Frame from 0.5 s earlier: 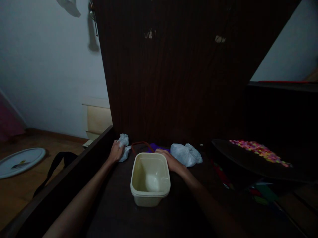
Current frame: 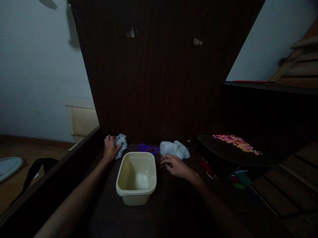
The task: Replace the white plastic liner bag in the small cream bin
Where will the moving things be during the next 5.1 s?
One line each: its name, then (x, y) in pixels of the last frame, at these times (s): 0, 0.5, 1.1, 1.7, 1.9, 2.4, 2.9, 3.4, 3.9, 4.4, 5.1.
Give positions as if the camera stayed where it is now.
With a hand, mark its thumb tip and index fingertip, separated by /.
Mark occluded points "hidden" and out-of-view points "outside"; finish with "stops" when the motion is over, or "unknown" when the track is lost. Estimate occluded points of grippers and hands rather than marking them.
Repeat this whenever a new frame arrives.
red-brown bin rim ring: (154, 157) (159, 164) stops
empty white plastic liner bag: (120, 145) (102, 156) stops
white plastic bag with paper scraps: (174, 149) (171, 151) (177, 136) (130, 158) (123, 173) (127, 182) (123, 188) (127, 182) (130, 180) (128, 183) (128, 185)
left hand: (121, 142)/(118, 139) (124, 129)/(122, 127) (159, 126)/(157, 118) (146, 124)/(145, 113) (141, 140)/(141, 131) (138, 158)/(140, 151) (135, 153)/(136, 155) (135, 149)/(136, 152) (134, 148)/(134, 152) (132, 149)/(132, 150) (138, 155)/(140, 154)
right hand: (169, 164)/(162, 164) (175, 144)/(176, 146) (177, 119)/(176, 120) (151, 116)/(150, 118) (145, 132)/(145, 133) (145, 155)/(144, 157) (136, 162)/(141, 166) (135, 160)/(145, 163) (136, 162)/(147, 163) (147, 159)/(150, 167) (142, 158)/(141, 162)

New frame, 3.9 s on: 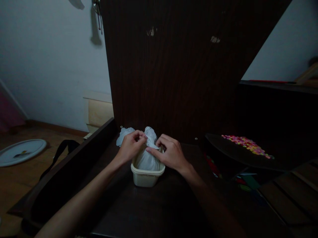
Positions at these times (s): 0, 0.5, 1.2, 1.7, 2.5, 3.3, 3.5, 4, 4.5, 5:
white plastic bag with paper scraps: (149, 153) (149, 153) (149, 153) (150, 154) (148, 152) (148, 152) (150, 147) (156, 121) (143, 126) (155, 133)
left hand: (146, 137)/(146, 140) (145, 137)/(144, 139) (150, 142)/(151, 142) (148, 142)/(151, 137) (143, 137)/(140, 132) (139, 135)/(137, 128) (136, 136)/(134, 130) (143, 126)/(146, 119) (140, 103)/(135, 106) (140, 118)/(136, 106)
right hand: (148, 148)/(157, 150) (159, 144)/(161, 152) (153, 145)/(152, 148) (157, 146)/(154, 149) (162, 144)/(160, 148) (159, 142)/(157, 145) (171, 131)/(172, 133) (180, 96)/(172, 93) (169, 99)/(169, 88) (182, 121)/(184, 111)

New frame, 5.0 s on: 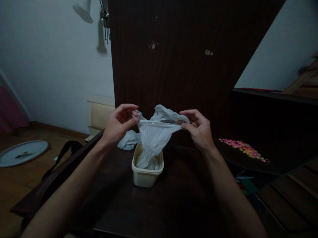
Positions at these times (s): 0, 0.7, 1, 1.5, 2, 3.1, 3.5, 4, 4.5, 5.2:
small cream bin: (148, 169) (148, 169) (148, 169) (148, 169) (149, 165) (148, 166) (148, 166) (149, 166) (149, 166) (158, 166)
red-brown bin rim ring: (166, 155) (166, 155) (166, 155) (166, 155) (166, 155) (166, 155) (166, 155) (165, 153) (181, 139) (164, 163)
white plastic bag with paper scraps: (155, 134) (151, 156) (152, 160) (152, 166) (151, 174) (150, 175) (148, 173) (150, 173) (152, 173) (157, 172)
left hand: (142, 121)/(138, 110) (139, 151)/(140, 152) (130, 153)/(134, 149) (131, 173)/(132, 161) (138, 144)/(146, 146) (132, 171)/(132, 172) (128, 161)/(127, 159) (146, 168)/(148, 151) (141, 170)/(144, 168) (151, 170)/(158, 167)
right hand: (179, 124)/(181, 115) (163, 156)/(159, 154) (176, 153)/(172, 154) (166, 186)/(168, 184) (161, 152)/(162, 158) (158, 177)/(161, 180) (162, 180)/(164, 182) (168, 157)/(168, 156) (192, 144)/(192, 146) (174, 156)/(175, 156)

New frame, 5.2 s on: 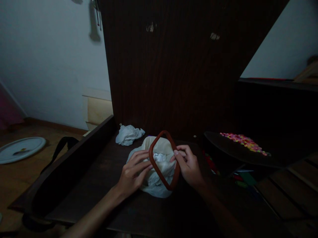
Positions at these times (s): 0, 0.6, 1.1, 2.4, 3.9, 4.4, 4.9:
small cream bin: (157, 161) (160, 161) (159, 162) (159, 162) (186, 140) stops
red-brown bin rim ring: (164, 160) (162, 143) (160, 151) (160, 151) (188, 132) stops
white plastic bag with paper scraps: (157, 168) (159, 170) (158, 170) (159, 171) (185, 143) stops
left hand: (150, 166)/(158, 163) (151, 163)/(147, 142) (150, 163)/(147, 149) (151, 162)/(147, 150) (173, 140)/(171, 137) (171, 148)/(173, 144) (167, 145)/(164, 140)
right hand: (174, 151)/(175, 151) (176, 145)/(179, 153) (172, 153)/(173, 146) (173, 160)/(170, 139) (190, 145)/(189, 142) (201, 147)/(196, 140) unknown

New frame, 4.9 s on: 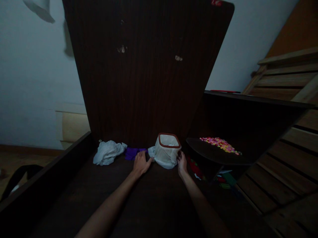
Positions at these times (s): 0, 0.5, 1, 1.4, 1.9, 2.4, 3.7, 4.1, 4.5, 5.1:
small cream bin: (167, 149) (167, 149) (167, 149) (167, 149) (167, 149) (167, 149) (167, 149) (166, 150) (166, 150) (144, 179)
red-brown bin rim ring: (169, 141) (169, 141) (169, 141) (169, 141) (169, 141) (169, 141) (169, 141) (169, 140) (169, 141) (148, 165)
white plastic bag with paper scraps: (165, 153) (165, 153) (165, 153) (165, 153) (165, 153) (165, 153) (165, 153) (162, 155) (162, 155) (139, 189)
left hand: (152, 158)/(148, 153) (140, 158)/(140, 148) (132, 188)/(136, 173) (130, 201)/(135, 181) stops

